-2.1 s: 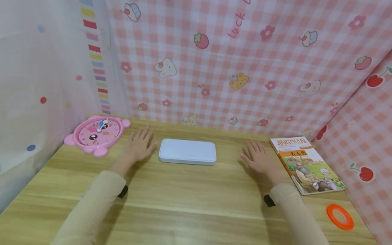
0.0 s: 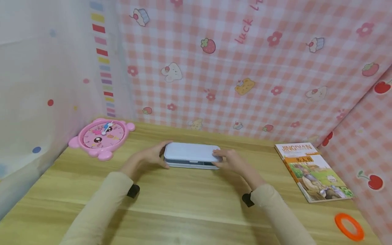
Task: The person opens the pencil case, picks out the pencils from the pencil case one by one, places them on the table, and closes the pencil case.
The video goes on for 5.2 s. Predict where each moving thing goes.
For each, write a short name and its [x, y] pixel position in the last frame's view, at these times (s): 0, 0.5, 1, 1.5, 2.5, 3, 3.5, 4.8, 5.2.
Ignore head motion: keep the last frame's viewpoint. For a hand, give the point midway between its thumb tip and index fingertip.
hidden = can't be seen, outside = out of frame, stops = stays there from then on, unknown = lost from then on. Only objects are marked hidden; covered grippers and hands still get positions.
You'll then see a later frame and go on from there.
pale blue pencil case: [192, 155] [192, 155] [193, 150] [191, 146] [192, 152] stops
dark navy pencil: hidden hidden hidden hidden hidden [185, 151] [205, 150] [241, 151] [243, 153]
right hand: [210, 157] [213, 143] [218, 128] [208, 142] [200, 157] [198, 157] [221, 151] [244, 152] [237, 149]

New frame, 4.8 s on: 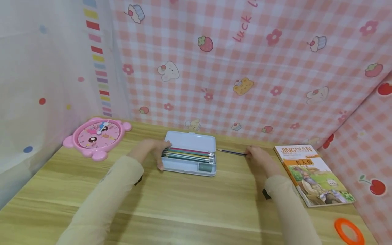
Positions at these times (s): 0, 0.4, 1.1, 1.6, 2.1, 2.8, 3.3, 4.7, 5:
teal pencil: hidden hidden hidden [185, 152] [191, 149] [237, 154] [240, 157] hidden [241, 157]
right hand: [243, 154] [236, 150] [198, 153] [197, 152] [209, 151] [246, 156] [250, 158] [217, 152] [204, 156]

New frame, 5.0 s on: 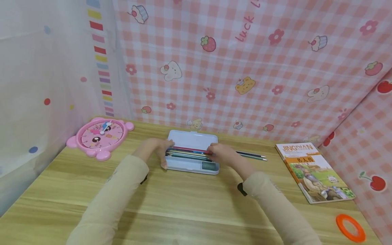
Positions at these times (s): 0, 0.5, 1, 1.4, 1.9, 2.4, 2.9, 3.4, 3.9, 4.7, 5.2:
yellow pencil: [189, 154] [189, 152] [209, 149] [229, 151] [241, 155] stops
red pencil: [192, 150] [192, 150] [192, 150] [192, 150] [192, 150] [192, 150] [192, 150] [192, 150] [192, 150] [192, 149] [204, 149]
right hand: [206, 155] [204, 154] [223, 150] [240, 152] [254, 156] [252, 158] [252, 157] [247, 156] [219, 154] [206, 152] [218, 151]

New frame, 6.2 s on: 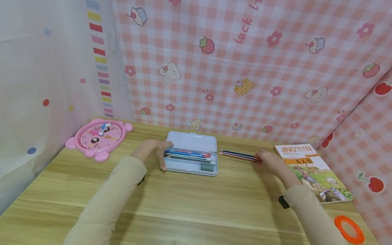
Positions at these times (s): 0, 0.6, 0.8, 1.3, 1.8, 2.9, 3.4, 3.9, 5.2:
silver-gray pencil: hidden hidden hidden hidden [189, 156] [189, 156] [207, 153] [230, 157] [241, 161]
right hand: [254, 161] [254, 162] [253, 162] [233, 157] [204, 157] [203, 155] [225, 156] [244, 161] [248, 161]

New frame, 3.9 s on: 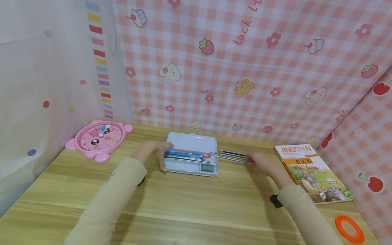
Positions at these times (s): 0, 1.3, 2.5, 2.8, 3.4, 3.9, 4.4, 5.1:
silver-gray pencil: [230, 157] [241, 162] stops
dark green pencil: hidden [190, 158] [189, 159] [189, 158] [211, 154] [232, 157] [241, 163] [242, 164]
right hand: [244, 161] [248, 162] [202, 161] [202, 160] [226, 157] [246, 162] [250, 165] [250, 165]

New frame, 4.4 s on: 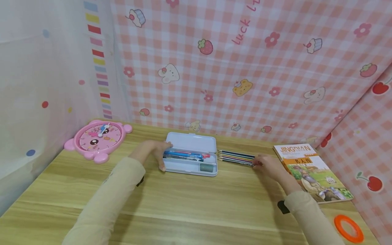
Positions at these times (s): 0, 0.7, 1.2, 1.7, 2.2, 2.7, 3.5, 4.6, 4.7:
green pencil: hidden hidden hidden [188, 159] [188, 159] [192, 156] [230, 158] [241, 165] [241, 165]
right hand: [250, 165] [249, 164] [245, 163] [215, 157] [202, 161] [208, 158] [241, 160] [250, 165] [250, 164]

